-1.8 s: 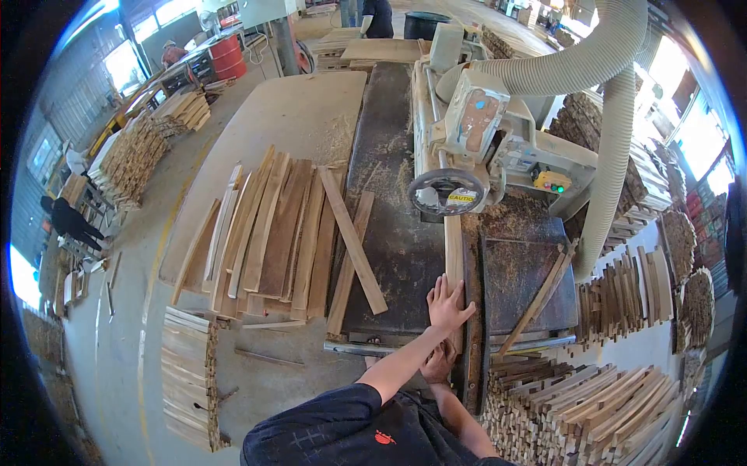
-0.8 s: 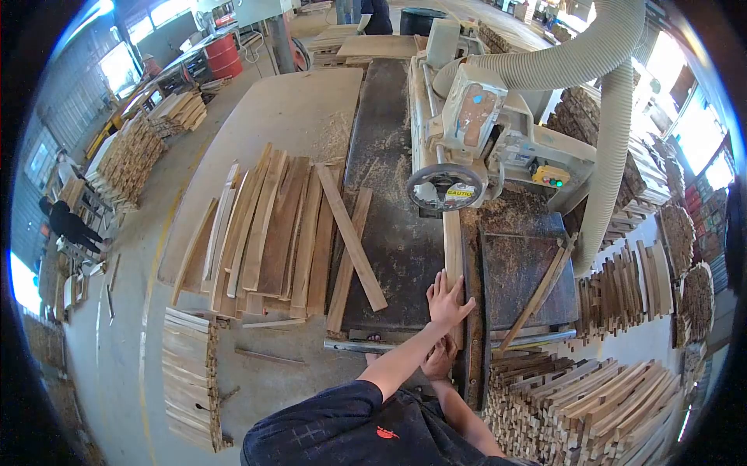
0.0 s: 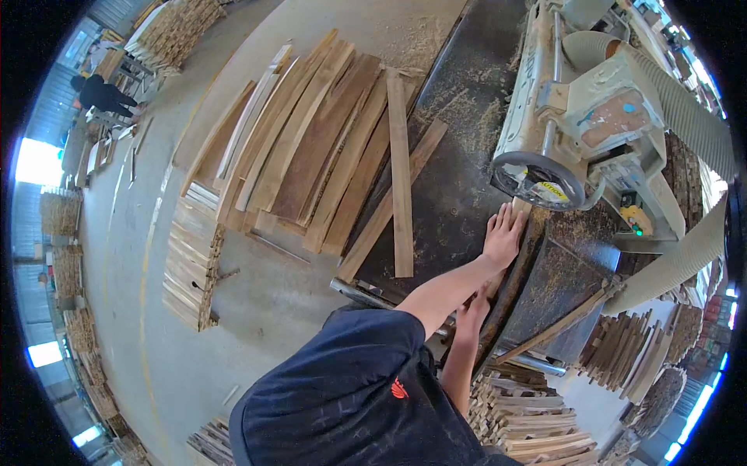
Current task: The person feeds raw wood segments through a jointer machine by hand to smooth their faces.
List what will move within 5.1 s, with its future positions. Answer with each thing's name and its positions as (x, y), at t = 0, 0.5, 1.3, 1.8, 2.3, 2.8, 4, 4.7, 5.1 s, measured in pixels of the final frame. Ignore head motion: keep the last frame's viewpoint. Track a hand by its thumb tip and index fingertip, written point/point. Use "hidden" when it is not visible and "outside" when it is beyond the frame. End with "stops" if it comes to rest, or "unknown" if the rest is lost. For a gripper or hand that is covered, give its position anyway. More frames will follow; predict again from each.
pale wooden plank: (507, 245) (516, 219) hidden hidden hidden hidden hidden hidden hidden
light wooden strip: (400, 172) (402, 173) (426, 242) (426, 240) (425, 245) (436, 220) (452, 282) (490, 258) (502, 253)
narrow brown wooden stick: (389, 204) (389, 204) (411, 239) (412, 249) (413, 253) (422, 227) (430, 206) stops
left hand: (516, 234)/(521, 210) (405, 188)/(380, 168) (389, 319)/(384, 291) (396, 327)/(394, 295) (399, 326)/(398, 293) (403, 283)/(402, 265) (455, 332)/(457, 301) (496, 274)/(491, 254) (518, 215)/(517, 206)
right hand: (485, 283)/(471, 286) (513, 228)/(497, 231) (397, 329)/(413, 310) (400, 327)/(409, 311) (402, 332)/(397, 323) (409, 297)/(415, 287) (415, 375)/(419, 374) (457, 334)/(438, 336) (496, 278)/(478, 286)

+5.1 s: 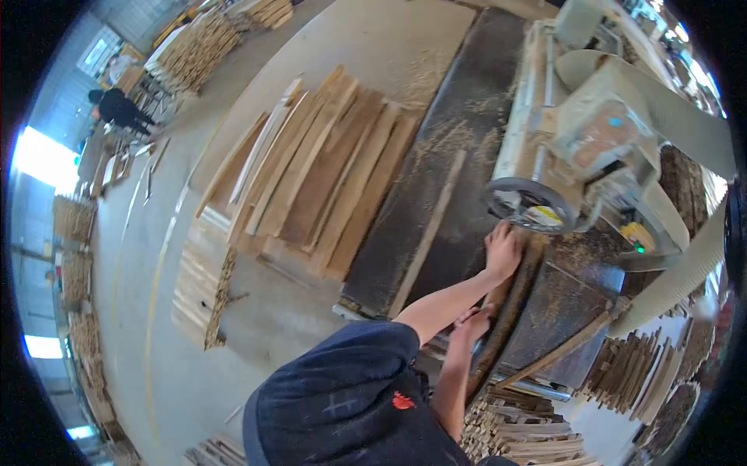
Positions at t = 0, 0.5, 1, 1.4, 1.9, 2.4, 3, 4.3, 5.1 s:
light wooden strip: (502, 280) (517, 241) hidden hidden hidden hidden hidden hidden hidden
narrow brown wooden stick: (431, 233) (431, 233) (431, 233) (424, 249) (424, 269) stops
pale rough-edged wooden strip: (355, 186) (360, 182) (373, 238) (386, 242) (412, 260) (419, 254) (461, 311) (487, 40) (487, 40)
flat brown wooden plank: (375, 195) (375, 195) (375, 195) (375, 195) (375, 195) (375, 195) (375, 195) (361, 212) (415, 261)
left hand: (515, 241)/(514, 232) (349, 230)/(348, 210) (359, 270)/(374, 256) (388, 288)/(372, 262) (404, 311)/(397, 295) (405, 303)/(398, 293) (443, 368)/(447, 353) (333, 225)/(349, 216) (399, 328)/(399, 308)
right hand: (494, 304)/(476, 312) (517, 249)/(500, 256) (446, 295)/(443, 296) (396, 319)/(407, 309) (389, 341)/(405, 322) (389, 343)/(405, 325) (411, 403)/(401, 399) (433, 128)/(428, 125) (393, 347)/(404, 331)

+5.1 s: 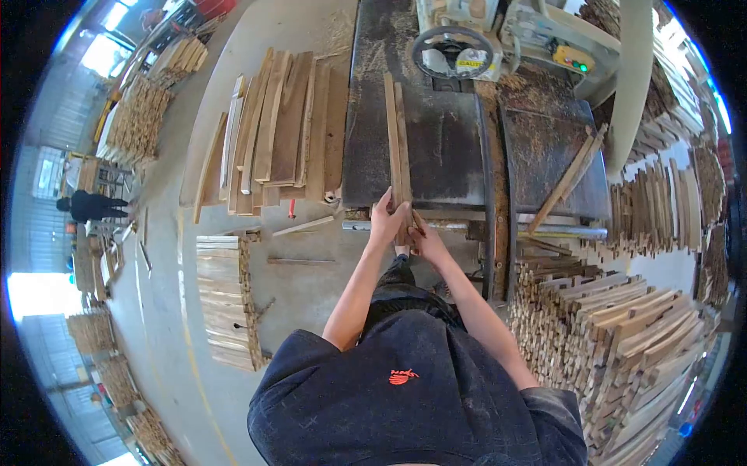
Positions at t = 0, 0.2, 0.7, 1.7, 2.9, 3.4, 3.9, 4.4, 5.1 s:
flat brown wooden plank: (393, 154) (388, 161) (469, 178) (474, 106) hidden hidden hidden hidden hidden
tan wooden plank: (267, 114) (267, 114) (267, 114) (270, 119) (471, 187) (474, 136) (472, 120) (471, 100) hidden
wide split wooden board: (289, 118) (289, 118) (289, 118) (289, 118) (289, 118) (289, 118) (289, 118) (283, 122) (382, 174)
left hand: (404, 203)/(396, 187) (393, 200)/(392, 189) (472, 212)/(458, 189) (290, 123)/(264, 111) (475, 211)/(462, 193) (477, 144)/(464, 130) (457, 101)/(450, 90) (303, 148)/(280, 128) (350, 219)/(385, 206)
right hand: (409, 226)/(413, 214) (412, 227)/(415, 212) (461, 266)/(454, 265) (475, 117)/(471, 127) (467, 263)/(461, 264) (476, 197)/(462, 208) (477, 151)/(465, 155) (471, 107)/(459, 112) (444, 246)/(437, 244)

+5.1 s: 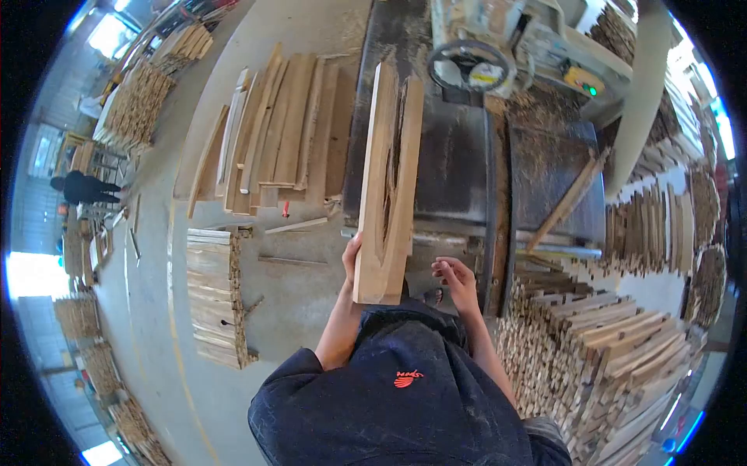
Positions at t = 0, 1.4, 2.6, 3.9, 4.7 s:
wide split wooden board: (389, 186) (463, 194) (470, 137) (469, 131) (470, 115)
bark-edged wooden plank: (309, 123) (309, 123) (309, 123) (309, 123) (319, 108)
left hand: (355, 231)/(390, 219) (472, 235)/(472, 217) (485, 157)/(482, 138) (322, 147)/(311, 135) (323, 139)/(313, 132)
right hand: (445, 262)/(438, 259) (462, 279)/(460, 276) (476, 202)/(465, 212) (482, 166)/(469, 177) (478, 148)/(468, 160)

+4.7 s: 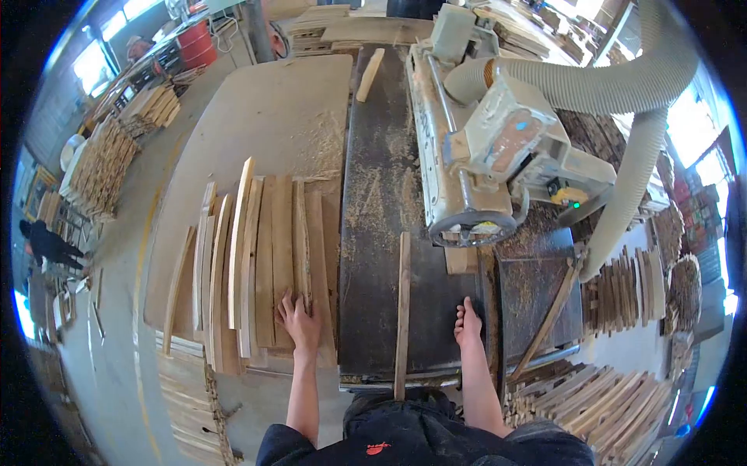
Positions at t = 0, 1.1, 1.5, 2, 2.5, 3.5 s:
narrow brown wooden stick: (403, 315) (403, 315) (416, 328) (420, 329) (407, 313) (390, 314)
bark-edged wooden plank: (301, 256) (451, 343) (429, 344) (432, 336) (433, 319) (468, 301)
left hand: (314, 304)/(302, 295) (432, 380)/(424, 367) (425, 386)/(414, 370) (427, 397)/(417, 373) (404, 383)/(396, 372) (478, 326)/(469, 308)
right hand: (470, 296)/(460, 308) (454, 410)/(450, 398) (448, 400)/(424, 406) (436, 388)/(423, 407) (433, 387)/(423, 392) (468, 366)/(459, 377)

